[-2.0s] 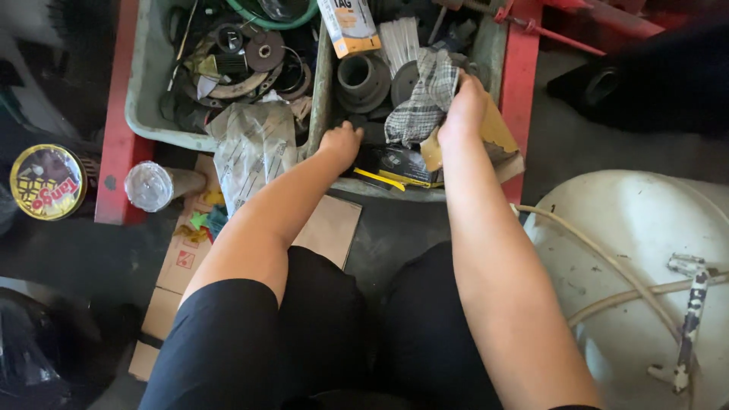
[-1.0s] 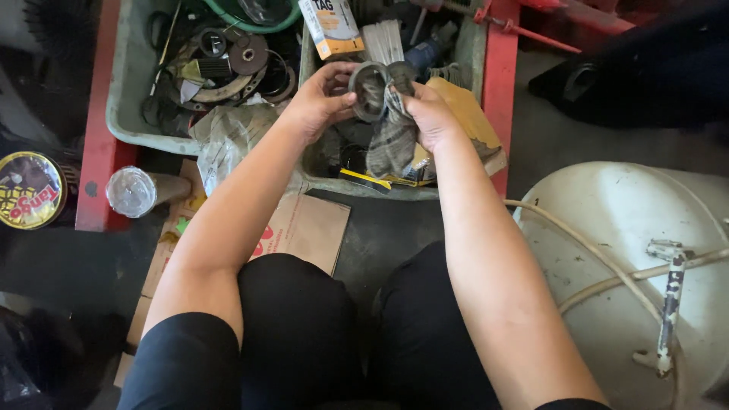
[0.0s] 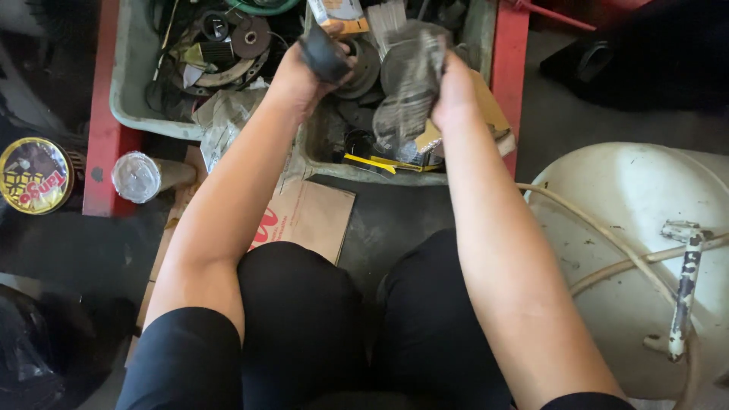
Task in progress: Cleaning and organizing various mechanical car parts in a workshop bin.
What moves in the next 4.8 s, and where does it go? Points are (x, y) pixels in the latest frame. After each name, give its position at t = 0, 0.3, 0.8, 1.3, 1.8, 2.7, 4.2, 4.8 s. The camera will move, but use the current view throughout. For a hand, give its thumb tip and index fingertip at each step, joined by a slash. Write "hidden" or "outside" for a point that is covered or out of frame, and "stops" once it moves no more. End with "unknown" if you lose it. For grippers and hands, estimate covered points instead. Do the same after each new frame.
gray checkered rag: (408, 93) (392, 104) (398, 101) (397, 118) (417, 98) (435, 97) (423, 109) (415, 115)
wide dark metal ring: (325, 56) (350, 45) (369, 67) (365, 74) (368, 75) hidden hidden hidden
left hand: (341, 54)/(336, 22) (342, 60)/(346, 39) (356, 81)/(366, 47) (352, 92)/(368, 28) (355, 94)/(364, 52) (353, 102)/(344, 58) (349, 145)/(347, 140) (349, 122)/(345, 121)
right hand: (442, 43)/(428, 47) (401, 49)/(389, 43) (423, 50)/(409, 47) (378, 70)/(375, 68) (424, 40)/(415, 40) (465, 40)/(459, 42) (440, 54)/(438, 53) (425, 61)/(421, 63)

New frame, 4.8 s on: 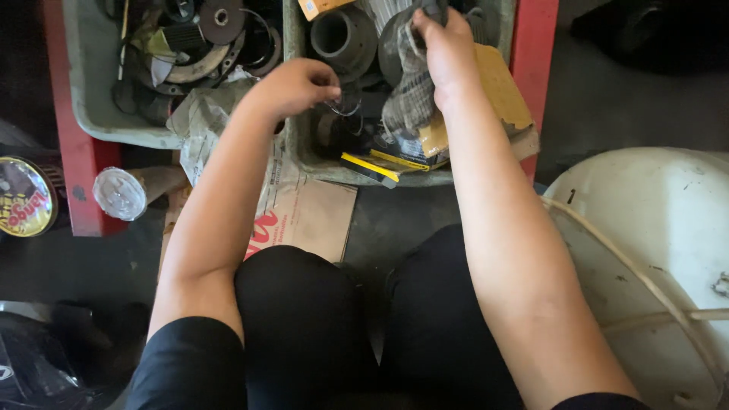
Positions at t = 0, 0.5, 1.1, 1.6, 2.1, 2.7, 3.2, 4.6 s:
gray checkered rag: (410, 82) (401, 114) (398, 101) (399, 86) (391, 104) (399, 102) (400, 116) (397, 120)
bunch of thin wire rings: (342, 98) (329, 46) (329, 88) (335, 75) (321, 48) (339, 60) (332, 75) (334, 78)
left hand: (337, 97)/(333, 95) (306, 51)/(311, 53) (326, 74)/(309, 53) (334, 75)/(346, 46) (291, 24)/(318, 5) (299, 30)/(324, 27) (337, 64)/(332, 31) (330, 73)/(320, 55)
right hand: (418, 15)/(414, 18) (358, 83)/(353, 48) (369, 66)/(367, 55) (379, 39)/(379, 27) (401, 16)/(366, 44) (377, 58)/(378, 38) (355, 66)/(366, 51) (350, 68)/(360, 61)

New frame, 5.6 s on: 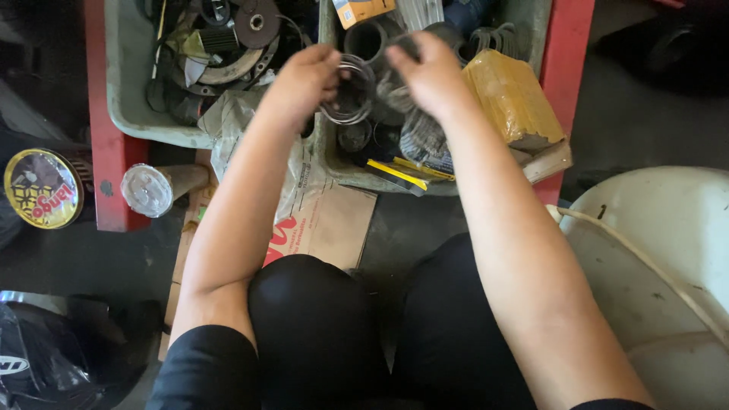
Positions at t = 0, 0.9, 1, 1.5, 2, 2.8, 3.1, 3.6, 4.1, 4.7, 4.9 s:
gray checkered rag: (419, 123) (463, 97) (461, 97) (443, 119) (439, 116) (429, 114) (432, 104) (425, 143) (427, 139) (417, 164) (429, 164)
gray threaded flanged metal hub: (370, 43) (370, 43) (370, 43) (370, 43) (370, 43) (370, 43) (370, 43) (407, 63) (410, 78) (447, 96) (444, 96)
left hand: (338, 55)/(344, 65) outside outside (312, 5)/(304, 4) (376, 109)/(367, 93) (372, 92)/(376, 89) (388, 90)/(388, 84) (389, 104)/(382, 86) (381, 89)/(376, 82) (393, 109)/(386, 98) (385, 109)/(377, 89)
right hand: (390, 51)/(392, 49) (447, 37)/(445, 38) (445, 41)/(444, 40) (415, 75)/(427, 69) (418, 78)/(437, 55) (462, 78)/(464, 61) (454, 85)/(464, 67) (439, 123)/(453, 111) (453, 119)/(463, 107) (469, 103)/(441, 96) (464, 100)/(447, 81)

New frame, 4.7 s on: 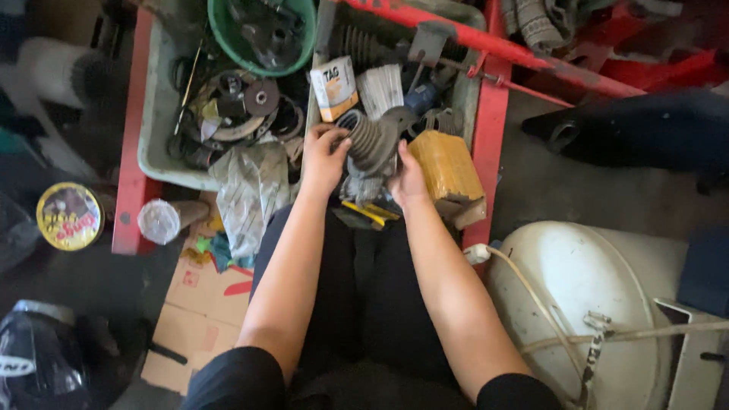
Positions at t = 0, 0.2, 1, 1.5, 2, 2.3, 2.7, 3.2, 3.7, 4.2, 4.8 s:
gray checkered rag: (367, 184) (376, 185) (392, 163) (397, 191) (351, 172) (372, 154) (366, 149) (352, 154) (373, 153) (374, 148) (385, 149)
gray threaded flanged metal hub: (370, 140) (368, 136) (359, 157) (371, 155) (308, 146) (316, 162) (329, 163) (314, 130) (343, 170) (338, 154) (348, 153)
left hand: (348, 141)/(343, 132) (340, 141)/(335, 126) (329, 133)/(336, 128) (335, 136)/(342, 134) (259, 125)/(270, 120) (241, 139)/(255, 139) (284, 116)/(309, 123) (259, 133)/(288, 120) (308, 126)/(330, 137) (292, 127)/(313, 129) (301, 136)/(327, 134)
right hand: (406, 141)/(387, 133) (401, 139)/(390, 123) (393, 151)/(400, 125) (406, 151)/(396, 140) (362, 147)/(355, 134) (382, 125)/(381, 115) (371, 131)/(364, 120) (362, 139)/(361, 127) (373, 141)/(371, 131) (372, 130)/(362, 124) (384, 131)/(377, 123)

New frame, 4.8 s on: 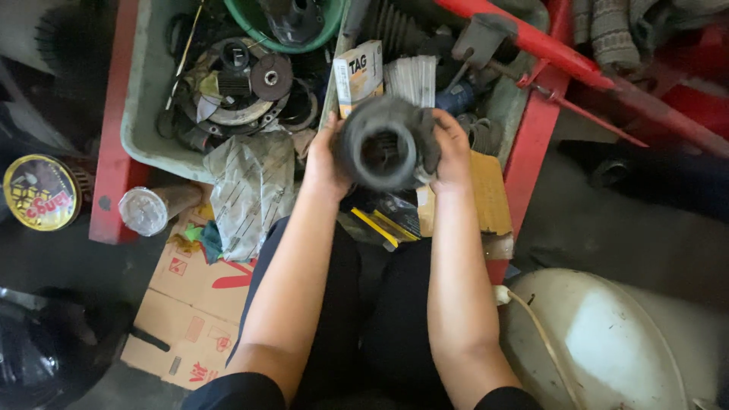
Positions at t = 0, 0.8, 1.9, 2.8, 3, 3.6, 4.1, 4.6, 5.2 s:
gray checkered rag: (427, 146) (393, 161) (388, 160) (391, 155) (414, 145) (388, 162) (417, 151) (396, 159) (409, 157)
gray threaded flanged metal hub: (383, 145) (356, 128) (357, 125) (358, 134) (377, 147) (349, 137) (379, 158) (354, 133) (373, 167)
left hand: (330, 115)/(360, 116) (303, 124)/(326, 109) (308, 123)/(340, 110) (310, 119)/(341, 110) (325, 116)/(361, 119) (298, 137)/(331, 125) (332, 117)/(368, 123) (309, 127)/(339, 119) (338, 121)/(363, 133)
right hand: (430, 125)/(423, 113) (402, 129)/(397, 123) (406, 132)/(406, 113) (402, 131)/(396, 119) (421, 130)/(414, 117) (401, 135)/(393, 120) (426, 136)/(420, 126) (406, 140)/(405, 121) (418, 145)/(410, 132)

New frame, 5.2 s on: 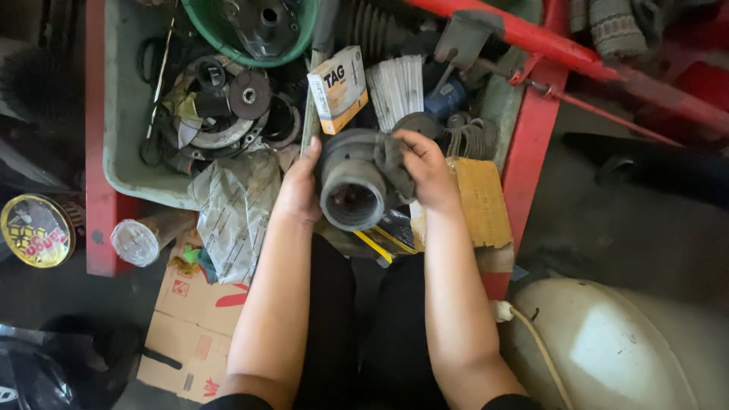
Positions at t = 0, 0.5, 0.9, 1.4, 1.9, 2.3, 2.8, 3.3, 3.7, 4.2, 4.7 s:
gray checkered rag: (393, 165) (390, 171) (410, 146) (355, 170) (372, 137) (358, 158) (372, 149) (408, 143) (348, 146) (337, 163) (396, 147)
gray threaded flanged metal hub: (355, 180) (327, 148) (339, 134) (323, 133) (354, 139) (318, 127) (352, 143) (334, 135) (350, 135) (315, 136) (362, 167)
left hand: (313, 139)/(341, 147) (280, 143)/(308, 129) (285, 143)/(312, 121) (276, 146)/(305, 123) (340, 153)/(332, 138) (288, 152)/(286, 140) (332, 155)/(331, 144) (312, 151)/(301, 138) (323, 153)/(318, 139) (272, 154)/(281, 139) (320, 148)/(324, 141)
right hand: (401, 152)/(391, 139) (392, 158)/(385, 137) (431, 128)/(424, 113) (364, 173)/(360, 159) (377, 145)/(388, 130) (369, 160)/(365, 143) (378, 152)/(382, 135) (410, 141)/(429, 131) (357, 160)/(354, 140) (351, 173)/(341, 155) (389, 150)/(389, 136)

